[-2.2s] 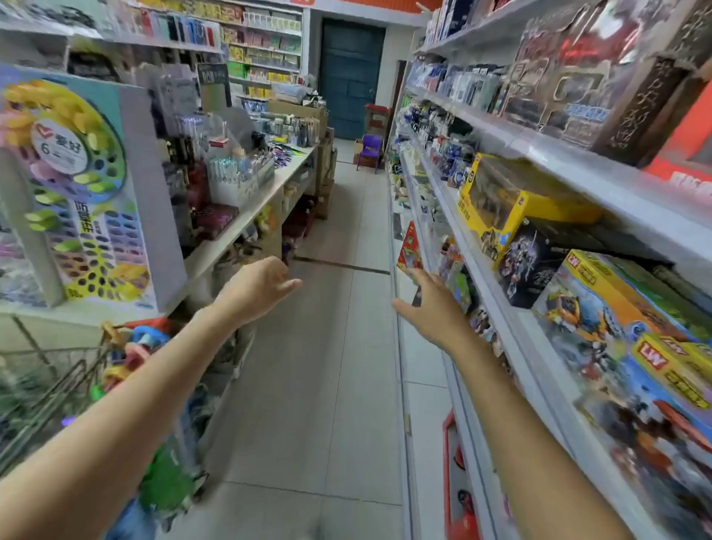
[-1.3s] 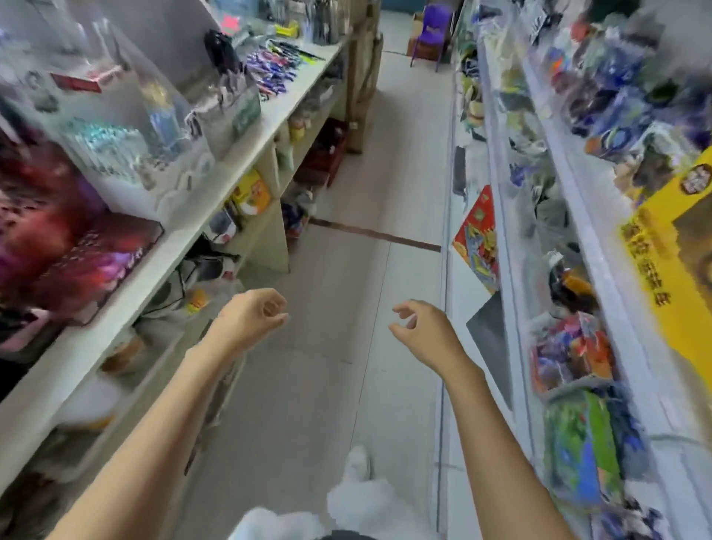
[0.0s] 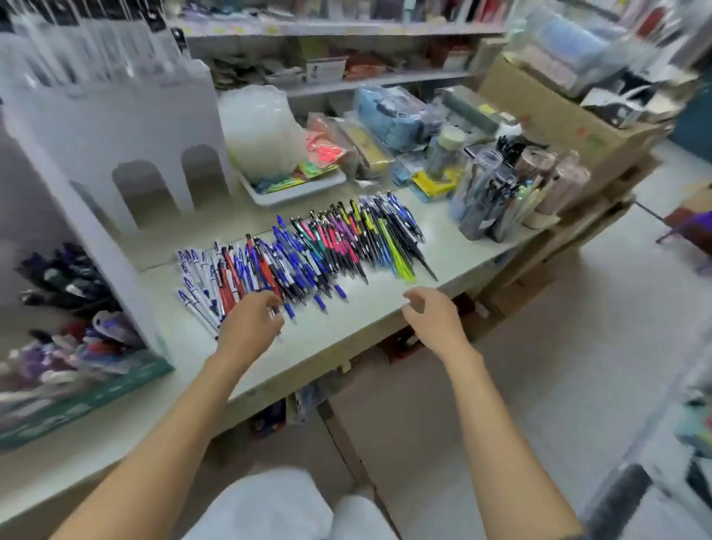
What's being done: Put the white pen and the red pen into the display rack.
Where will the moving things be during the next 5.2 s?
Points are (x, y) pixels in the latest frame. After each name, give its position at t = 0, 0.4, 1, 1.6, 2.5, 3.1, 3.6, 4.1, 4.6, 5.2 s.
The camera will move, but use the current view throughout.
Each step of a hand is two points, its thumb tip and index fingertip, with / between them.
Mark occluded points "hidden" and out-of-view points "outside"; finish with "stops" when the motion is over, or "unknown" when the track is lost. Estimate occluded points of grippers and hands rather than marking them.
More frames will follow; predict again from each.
pile of assorted pens: (311, 254) (311, 254) (321, 247) (331, 242) (335, 237) (337, 231) (337, 229) (336, 222) (330, 214) (330, 214)
left hand: (279, 314)/(279, 301) (240, 289)/(241, 272) (242, 272)/(195, 270) (272, 252)/(228, 258) (301, 246)/(260, 252) (297, 244)/(257, 248) (287, 243)/(248, 246) (263, 258)/(226, 263) (280, 251)/(226, 262) (273, 252)/(245, 270)
right hand: (406, 306)/(403, 296) (384, 255)/(383, 245) (384, 212)/(394, 200) (370, 219)/(382, 206) (351, 224)/(363, 207) (347, 218)/(355, 206) (352, 217)/(357, 204) (337, 216)/(340, 198) (309, 232)/(307, 208) (306, 238)/(302, 218)

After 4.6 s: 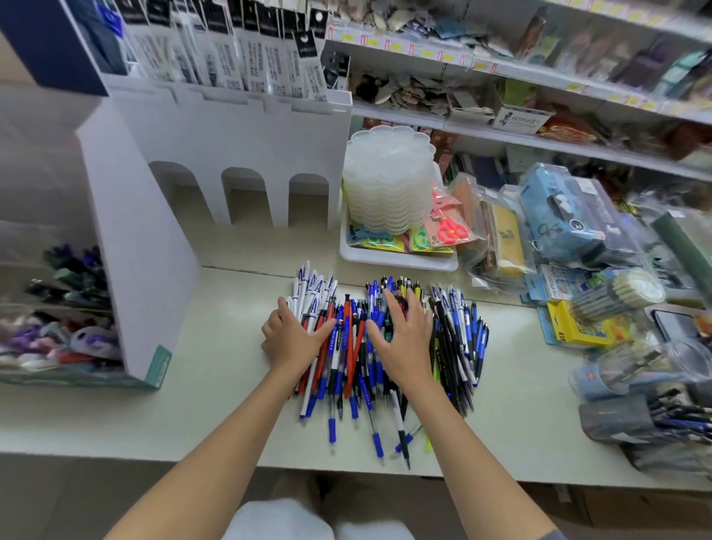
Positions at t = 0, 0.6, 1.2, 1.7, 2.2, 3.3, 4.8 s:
bunch of white and red pens: (309, 306) (312, 307) (300, 308) (288, 293) (295, 281) (301, 271) (298, 264)
red pens with black caps: hidden hidden (299, 335) (282, 327) (283, 322) (309, 300) (301, 263)
left hand: (334, 319)/(278, 299) (328, 313)/(295, 314) (310, 306)/(302, 300) (305, 278)/(299, 278) (317, 276)/(321, 266) (302, 242)/(293, 244) (321, 254)/(309, 248)
right hand: (371, 321)/(386, 289) (364, 325)/(377, 295) (364, 324)/(379, 294) (366, 318)/(381, 288) (355, 263)/(351, 263) (355, 265)/(341, 275) (348, 266)/(313, 269)

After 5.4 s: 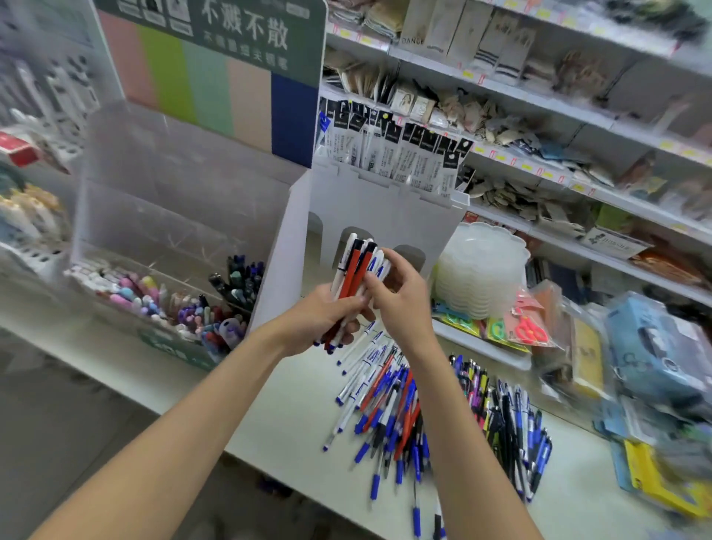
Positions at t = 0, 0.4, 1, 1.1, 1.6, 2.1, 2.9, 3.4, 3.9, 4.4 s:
bunch of white and red pens: (354, 287) (184, 191) (17, 106) (10, 97) (19, 81) (27, 66) (2, 68) (2, 71) outside (46, 62)
white pen with blue clip: hidden (119, 145) outside outside outside outside outside (2, 63) (9, 63) hidden
pair of white pens: hidden hidden hidden hidden outside (2, 26) (59, 80) (39, 79) (18, 65) outside
red pens with black caps: (353, 278) (71, 147) outside outside outside outside outside outside outside outside
left hand: (373, 294)/(377, 299) (197, 202)/(202, 208) (40, 109)/(64, 116) (24, 100)/(62, 112) (33, 89)/(60, 97) (57, 78)/(66, 75) (16, 67)/(56, 88) (18, 68)/(58, 88) (1, 53)/(45, 76) (46, 51)/(61, 83)
right hand: (369, 273)/(370, 254) (200, 176)/(221, 149) (120, 20)/outside (125, 63)/(131, 21) (117, 82)/(109, 40) (78, 29)/(90, 3) (108, 96)/(132, 58) (96, 103)/(107, 105) (100, 101)/(123, 85) (59, 38)/(75, 18)

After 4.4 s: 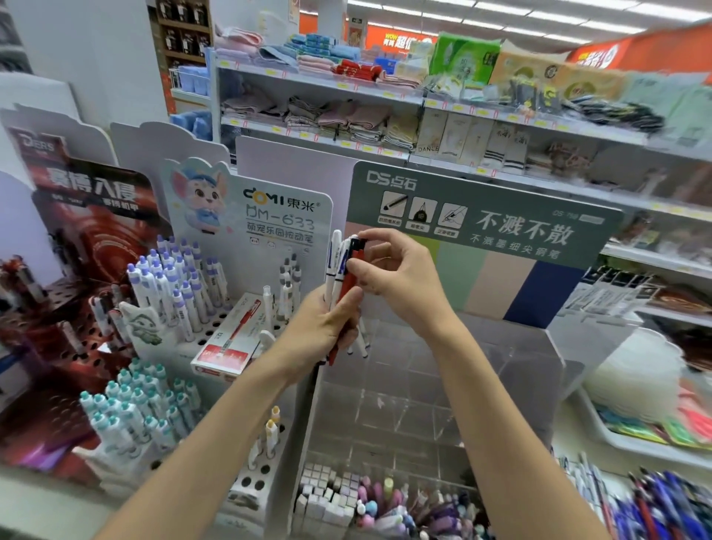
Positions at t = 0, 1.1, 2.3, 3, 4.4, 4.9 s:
bunch of white and red pens: (339, 289) (330, 299) (305, 297) (365, 263) (356, 309) (356, 309)
red pens with black caps: (348, 284) (385, 315) (386, 326) stops
left hand: (362, 287)/(357, 309) (343, 290)/(364, 305) (317, 290)/(326, 313) (329, 271)/(325, 260) (344, 300)/(357, 295) (617, 462)/(638, 461)
right hand: (350, 265)/(357, 240) (386, 296)/(393, 256) (358, 275)/(361, 246) (378, 234)/(380, 215) (404, 303)/(404, 304) (664, 470)/(651, 456)

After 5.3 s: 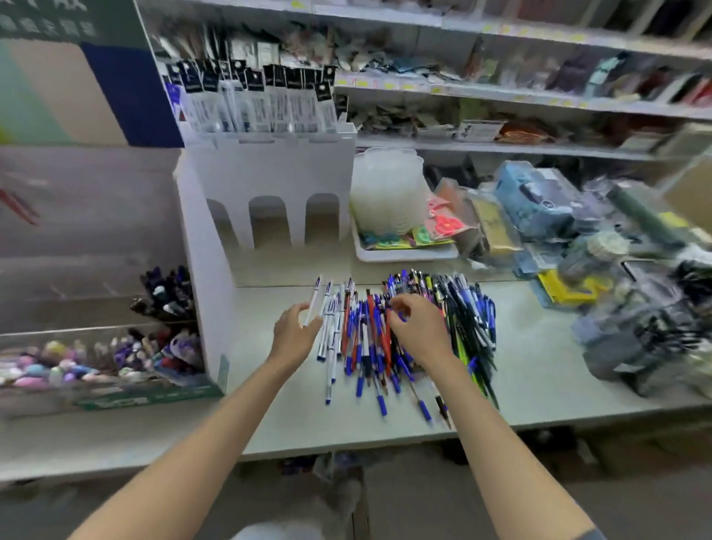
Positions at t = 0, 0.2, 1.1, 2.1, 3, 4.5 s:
bunch of mostly white pens: (328, 323) (328, 323) (335, 318) (339, 311) (339, 304) (329, 244)
red pen with black clip: (345, 323) (345, 323) (343, 305) (334, 299) (330, 295) (311, 231)
left hand: (319, 317)/(308, 307) (332, 318)/(305, 305) (343, 334)/(305, 312) (349, 323)/(318, 305) (342, 318)/(324, 319) (348, 255)/(349, 256)
right hand: (393, 313)/(388, 304) (396, 307)/(390, 298) (396, 297)/(386, 291) (397, 298)/(386, 294) (394, 294)/(384, 292) (361, 255)/(333, 261)

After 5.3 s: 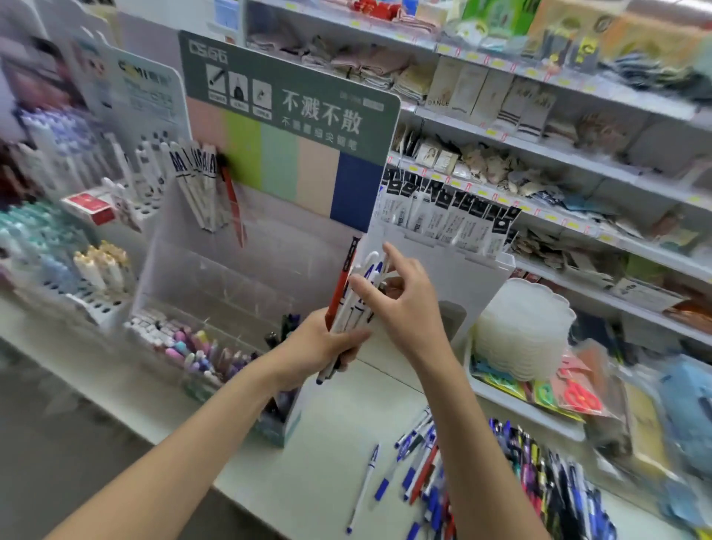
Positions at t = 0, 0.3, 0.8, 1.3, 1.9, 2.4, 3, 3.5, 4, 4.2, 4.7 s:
bunch of mostly white pens: (352, 312) (257, 237) (164, 194) (130, 189) (135, 176) (123, 182) (125, 173) (150, 182) (180, 190) (181, 200) (156, 188)
white pen with blue clip: hidden (248, 197) (157, 98) (140, 133) (118, 162) (118, 162) (118, 162) hidden hidden hidden hidden
pair of white pens: hidden hidden hidden (20, 118) outside (66, 60) (1, 81) stops
black and white pen: hidden hidden (162, 194) (129, 183) (122, 180) (124, 178) (118, 160) (146, 165) (235, 198) (194, 204) (194, 204)
red pen with black clip: (342, 284) (252, 208) (152, 170) (111, 161) (115, 146) (112, 155) (113, 145) (143, 150) (175, 166) (180, 169) (230, 179)
left hand: (375, 329)/(356, 342) (275, 254)/(271, 254) (170, 207)/(185, 214) (136, 196)/(159, 202) (139, 180)/(166, 183) (139, 192)/(157, 183) (140, 178)/(165, 172) (165, 181)/(185, 184) (188, 192)/(204, 207) (199, 202)/(193, 211) (169, 188)/(176, 196)
right hand: (351, 277)/(383, 239) (260, 193)/(283, 172) (213, 93)/(237, 76) (191, 126)/(196, 113) (147, 140)/(168, 120) (220, 93)/(230, 77) (157, 134)/(170, 123) (173, 154)/(187, 138) (254, 185)/(275, 164) (181, 140)/(207, 133) (230, 145)/(244, 140)

